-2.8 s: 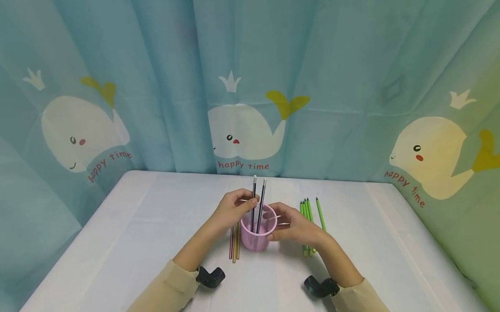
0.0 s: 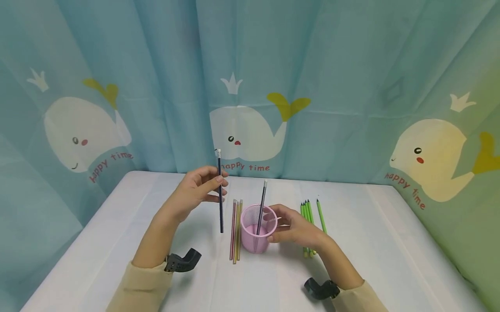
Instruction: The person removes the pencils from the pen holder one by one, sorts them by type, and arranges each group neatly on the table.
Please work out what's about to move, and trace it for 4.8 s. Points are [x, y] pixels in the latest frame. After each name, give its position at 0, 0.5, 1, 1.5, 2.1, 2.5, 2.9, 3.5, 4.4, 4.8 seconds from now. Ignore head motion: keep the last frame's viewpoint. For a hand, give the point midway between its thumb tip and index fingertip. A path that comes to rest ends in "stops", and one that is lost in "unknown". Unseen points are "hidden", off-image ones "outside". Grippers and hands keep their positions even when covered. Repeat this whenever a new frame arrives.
black striped pencil: [220, 192] [221, 197] [219, 203] [221, 218] [222, 226] [228, 230] stops
black striped pencil: [262, 208] [262, 208] [262, 208] [262, 208] [262, 208] [262, 208] [262, 208] [262, 208] [248, 196] [246, 193]
left hand: [224, 179] [223, 184] [222, 191] [226, 203] [226, 209] [227, 210] [236, 198] [264, 212] [252, 190] [247, 186]

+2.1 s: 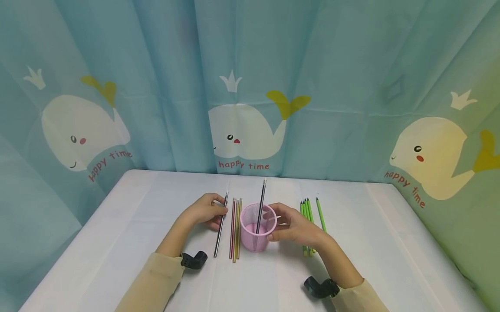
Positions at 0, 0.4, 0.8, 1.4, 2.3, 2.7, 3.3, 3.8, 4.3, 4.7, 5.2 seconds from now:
black striped pencil: [261, 206] [261, 206] [261, 206] [261, 206] [248, 195] [245, 192] [241, 190] [235, 186] [229, 181] [227, 181] [224, 185]
left hand: [225, 208] [226, 209] [236, 196] [264, 211] [251, 189] [246, 185] [240, 176] [234, 171] [229, 168] [225, 168] [222, 169]

